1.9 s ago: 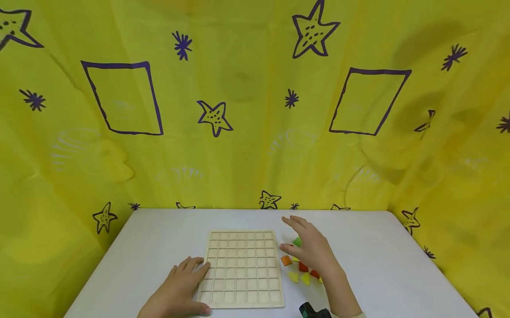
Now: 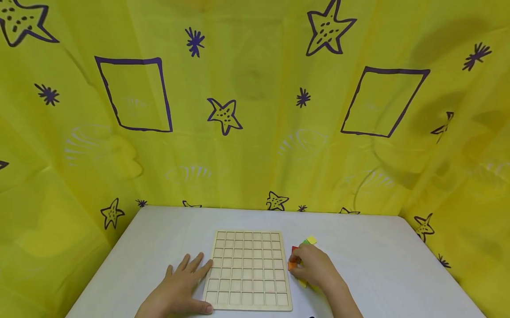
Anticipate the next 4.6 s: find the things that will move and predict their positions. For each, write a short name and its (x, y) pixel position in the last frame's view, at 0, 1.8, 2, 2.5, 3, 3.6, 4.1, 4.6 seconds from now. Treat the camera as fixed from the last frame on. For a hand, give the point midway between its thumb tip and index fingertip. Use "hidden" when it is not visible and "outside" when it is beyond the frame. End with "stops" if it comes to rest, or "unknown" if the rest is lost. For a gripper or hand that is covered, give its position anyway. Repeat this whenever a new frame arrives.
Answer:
orange square tile: (292, 265) (268, 255) (262, 254) (252, 251) (242, 250) (231, 251) (228, 251) (221, 255)
right hand: (296, 270) (271, 258) (267, 257) (256, 255) (246, 253) (235, 254) (232, 254) (225, 256)

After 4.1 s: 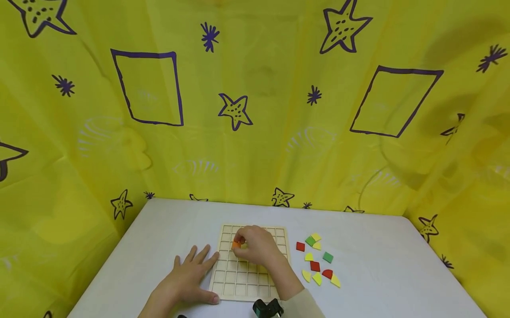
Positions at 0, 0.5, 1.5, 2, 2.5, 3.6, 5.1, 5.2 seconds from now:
orange square tile: (236, 245) (229, 248) (226, 248) stops
right hand: (239, 247) (232, 250) (228, 250) (227, 248) (227, 247) (236, 242) (292, 241) (295, 240)

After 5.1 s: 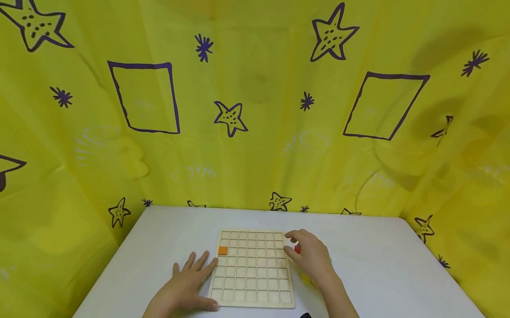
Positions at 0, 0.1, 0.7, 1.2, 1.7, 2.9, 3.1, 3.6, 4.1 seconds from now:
red square tile: (298, 249) (298, 249) (298, 249) (298, 249) (298, 250) (297, 256) (297, 257) (293, 251) (280, 247)
right hand: (289, 244) (292, 243) (304, 244) (301, 249) (300, 251) (298, 260) (299, 260) (296, 255) (282, 251)

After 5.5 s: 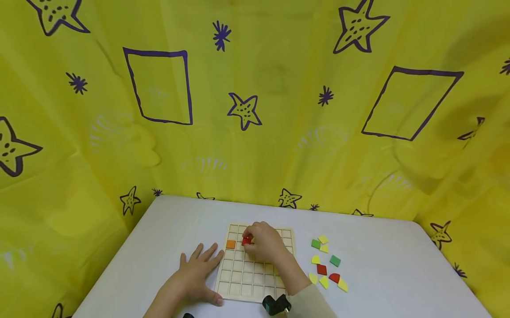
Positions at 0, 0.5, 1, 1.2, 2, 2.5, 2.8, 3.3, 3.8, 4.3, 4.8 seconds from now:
right hand: (248, 243) (244, 246) (242, 247) (242, 247) (242, 247) (242, 248) (243, 247) (248, 243) (268, 241) (289, 243) (304, 243)

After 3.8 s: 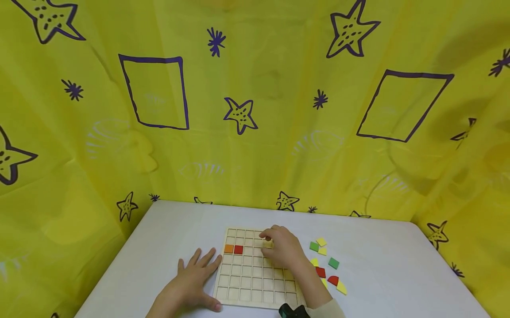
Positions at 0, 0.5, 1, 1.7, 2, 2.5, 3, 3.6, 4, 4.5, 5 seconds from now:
right hand: (266, 244) (287, 246) (302, 246) (315, 248) (320, 248) (322, 249) (320, 248) (320, 254) stops

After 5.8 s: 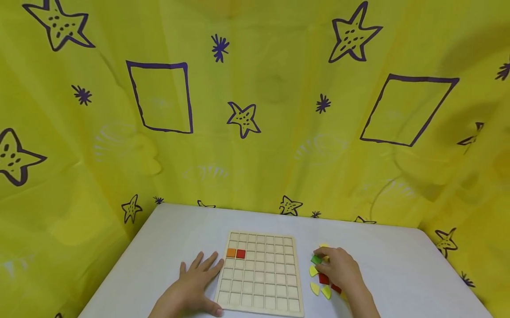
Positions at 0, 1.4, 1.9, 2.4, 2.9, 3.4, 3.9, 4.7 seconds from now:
green square tile: (316, 260) (316, 260) (309, 256) (292, 250) (275, 248) (267, 247) (264, 246) (255, 248)
right hand: (319, 263) (319, 262) (313, 257) (295, 252) (279, 249) (270, 249) (266, 248) (258, 250)

